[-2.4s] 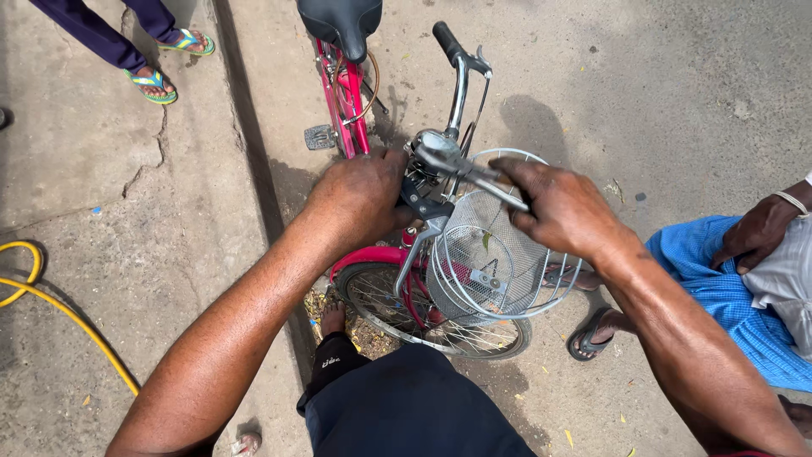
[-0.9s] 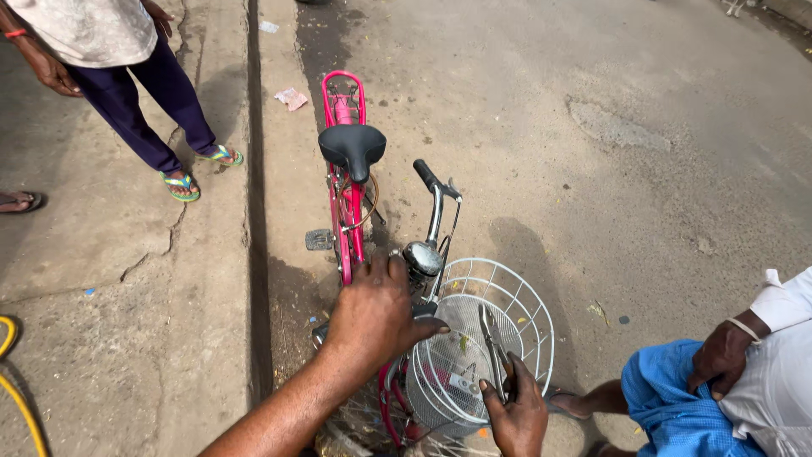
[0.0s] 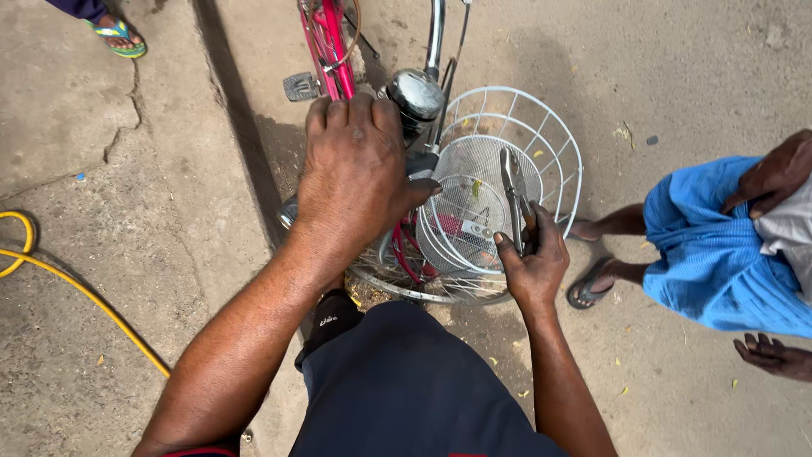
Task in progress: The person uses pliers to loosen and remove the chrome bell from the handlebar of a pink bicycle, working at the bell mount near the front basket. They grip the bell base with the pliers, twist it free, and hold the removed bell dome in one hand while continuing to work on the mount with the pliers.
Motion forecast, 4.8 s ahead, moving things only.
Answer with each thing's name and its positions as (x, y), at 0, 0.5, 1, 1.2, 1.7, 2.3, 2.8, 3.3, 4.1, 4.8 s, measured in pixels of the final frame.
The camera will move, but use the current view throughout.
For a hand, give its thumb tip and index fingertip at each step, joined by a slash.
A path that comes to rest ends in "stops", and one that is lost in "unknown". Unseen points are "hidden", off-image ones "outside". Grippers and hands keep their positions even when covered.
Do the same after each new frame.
metal pliers: (516, 201) (610, 203) (536, 207) (451, 219) (527, 207) (473, 200) (468, 200) (472, 198) (474, 199) (444, 203)
pink bicycle with wire basket: (406, 159) (414, 154) (400, 160) (398, 159) (393, 162) (389, 163) (390, 167) (392, 167) (391, 158) (365, 145)
left hand: (430, 194)/(377, 112) (431, 165)/(376, 92) (400, 183)/(355, 96) (396, 185)/(351, 94) (398, 189)/(349, 95) (391, 192)/(342, 95) (403, 194)/(351, 98) (408, 191)/(355, 102) (385, 200)/(342, 98) (323, 165)/(287, 84)
right hand: (499, 237)/(535, 206) (564, 228)/(571, 213) (490, 249)/(503, 230) (445, 274)/(459, 253) (488, 249)/(487, 228) (508, 232)/(488, 194) (507, 229)/(487, 196) (492, 226)/(496, 201) (500, 227)/(493, 203) (462, 241)/(466, 219)

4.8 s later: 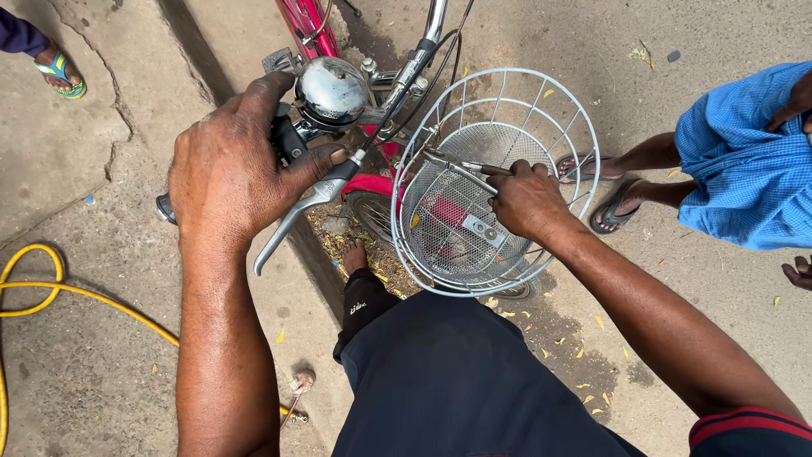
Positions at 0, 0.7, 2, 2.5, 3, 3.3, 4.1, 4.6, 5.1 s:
metal pliers: (467, 169) (466, 190) (490, 125) (476, 143) (454, 149) (452, 150) (452, 158) (449, 150) (449, 149)
pink bicycle with wire basket: (381, 127) (369, 135) (378, 109) (372, 110) (372, 110) (372, 109) (371, 116) stops
left hand: (340, 158)/(283, 73) (341, 155)/(275, 74) (407, 117)/(418, 117) (406, 139)/(413, 117) (415, 155)/(410, 113) (413, 155)/(409, 111) (409, 152)/(411, 115) stops
right hand: (493, 207)/(492, 182) (471, 200)/(474, 213) (485, 166)/(497, 163) (492, 184)/(496, 156) (478, 186)/(479, 158) (475, 187)/(476, 157) (472, 194)/(474, 180) (489, 182)/(471, 159) (484, 182)/(481, 165)

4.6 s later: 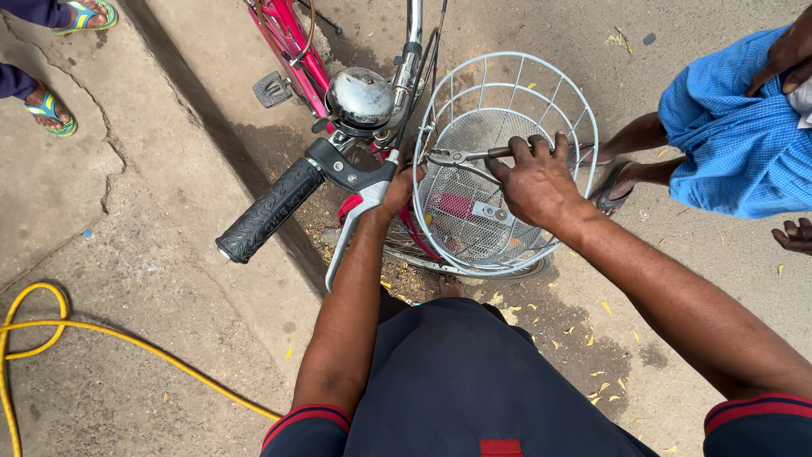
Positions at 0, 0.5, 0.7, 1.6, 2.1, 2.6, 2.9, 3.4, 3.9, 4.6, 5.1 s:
metal pliers: (469, 159) (468, 157) (469, 151) (464, 160) (464, 158) (469, 171) (473, 167) (510, 113) (555, 57) (440, 117) (459, 95)
left hand: (430, 163)/(425, 130) (431, 160)/(428, 128) (432, 154)/(422, 119) (427, 159)/(425, 132) (428, 160)/(427, 164) (427, 159)/(426, 165) (431, 155)/(437, 155) (287, 114)/(272, 59) (402, 124)/(370, 67) (386, 137)/(364, 73) (386, 134)/(357, 66)
right hand: (510, 185)/(491, 165) (505, 185)/(500, 169) (480, 187)/(479, 182) (499, 187)/(480, 165) (503, 185)/(481, 166) (489, 198)/(489, 195) (497, 196)/(489, 179) (513, 148)/(522, 140) (532, 114)/(549, 83) (473, 141)/(478, 104) (494, 120)/(496, 72)

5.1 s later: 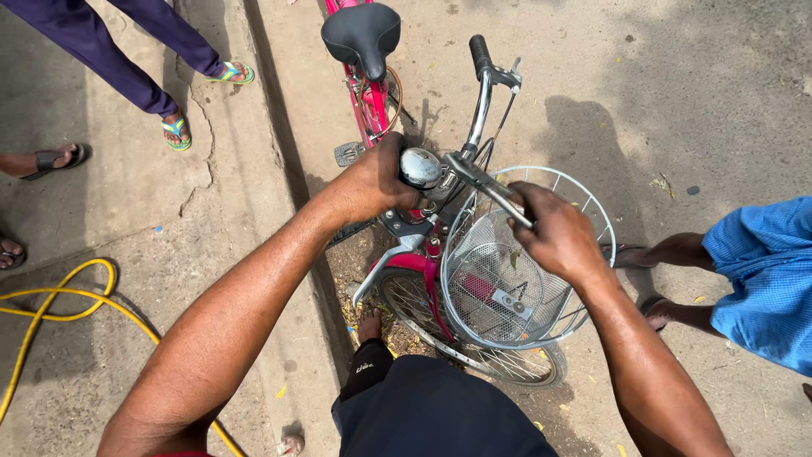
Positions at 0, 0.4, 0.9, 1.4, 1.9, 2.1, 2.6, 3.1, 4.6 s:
metal pliers: (488, 187) (617, 89) (645, 58) (474, 181) (599, 209) (560, 235) (543, 236) (521, 242) (418, 282)
pink bicycle with wire basket: (434, 206) (428, 208) (422, 206) (424, 208) (420, 204) (420, 206) (422, 203) (427, 197) (427, 167)
left hand: (419, 202)/(410, 146) (419, 204)/(386, 182) (421, 210)/(393, 188) (423, 214)/(391, 189) (436, 224)/(377, 157) (441, 233)/(376, 154) (437, 226)/(374, 156) (427, 212)/(393, 191) (359, 168)/(343, 113)
right hand: (515, 213)/(523, 175) (566, 140)/(564, 112) (536, 130)/(576, 72) (519, 197)/(524, 157) (563, 251)/(580, 230) (539, 274)/(559, 254) (531, 275)/(554, 253) (517, 279)/(537, 252) (448, 332)/(423, 303)

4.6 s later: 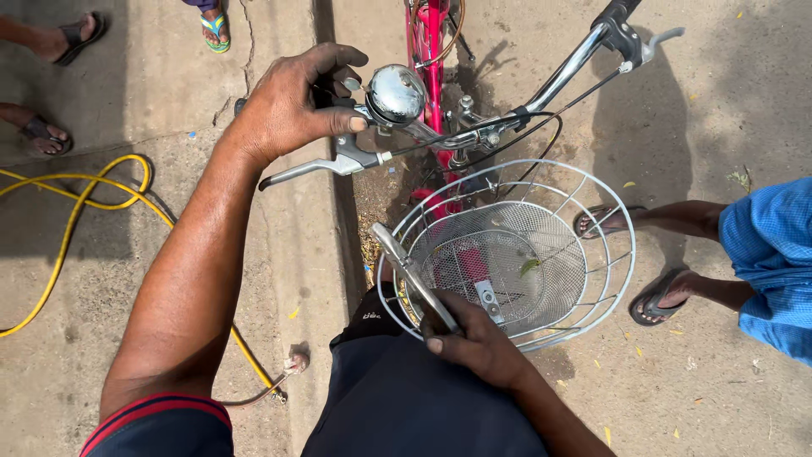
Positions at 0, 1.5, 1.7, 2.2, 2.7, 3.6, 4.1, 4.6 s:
metal pliers: (414, 279) (568, 204) (618, 154) (583, 47) (577, 11) (568, 21) (511, 7) (556, 23)
chrome bell dome: (396, 93) (457, 96) (464, 95) (461, 93) (469, 88) (472, 89) (451, 85) (433, 90)
pink bicycle with wire basket: (450, 146) (487, 143) (487, 140) (459, 134) (442, 127) (427, 129) (422, 130) (396, 128)
left hand: (365, 136)/(357, 60) (482, 130)/(434, 58) (486, 131)/(450, 64) (497, 112)/(444, 72) (499, 119)/(447, 67) (492, 124)/(448, 60) (474, 106)/(435, 77) (470, 128)/(404, 21)
right hand: (434, 345)/(416, 301) (577, 275)/(548, 231) (606, 223)/(587, 205) (710, 31)/outside outside outside outside (627, 48)/(641, 14)

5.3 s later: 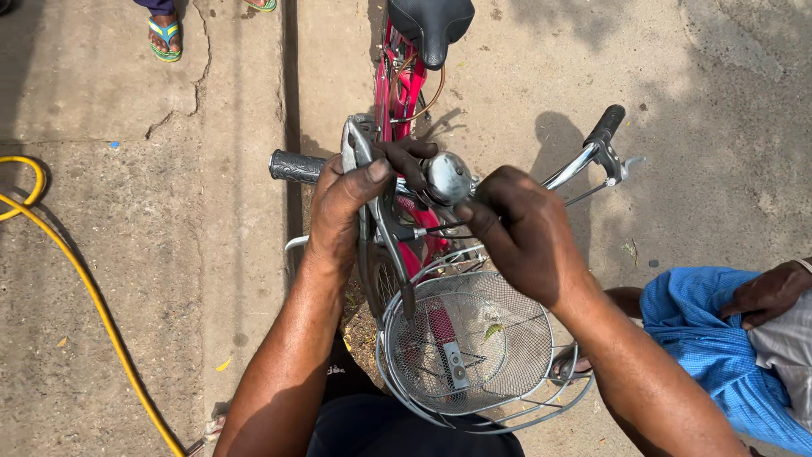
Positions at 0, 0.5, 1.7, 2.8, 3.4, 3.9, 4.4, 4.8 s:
metal pliers: (374, 209) (393, 200) (394, 202) (382, 219) (369, 219) (349, 216) (341, 219) (337, 211)
chrome bell dome: (447, 178) (449, 176) (442, 172) (507, 273) (514, 267) stops
pink bicycle with wire basket: (444, 222) (444, 222) (444, 222) (471, 199) (487, 203) (492, 203) (479, 211) (481, 213)
left hand: (383, 170)/(414, 172) (408, 163)/(424, 162) (412, 165)/(426, 152) (411, 211)/(398, 209) (395, 187)/(374, 179) (362, 175)/(350, 194) (346, 181)/(348, 177) (343, 175)/(341, 187)
right hand: (456, 220)/(469, 213) (473, 173)/(477, 159) (466, 172)/(468, 160) (531, 245)/(513, 247) (538, 242)/(521, 244) stops

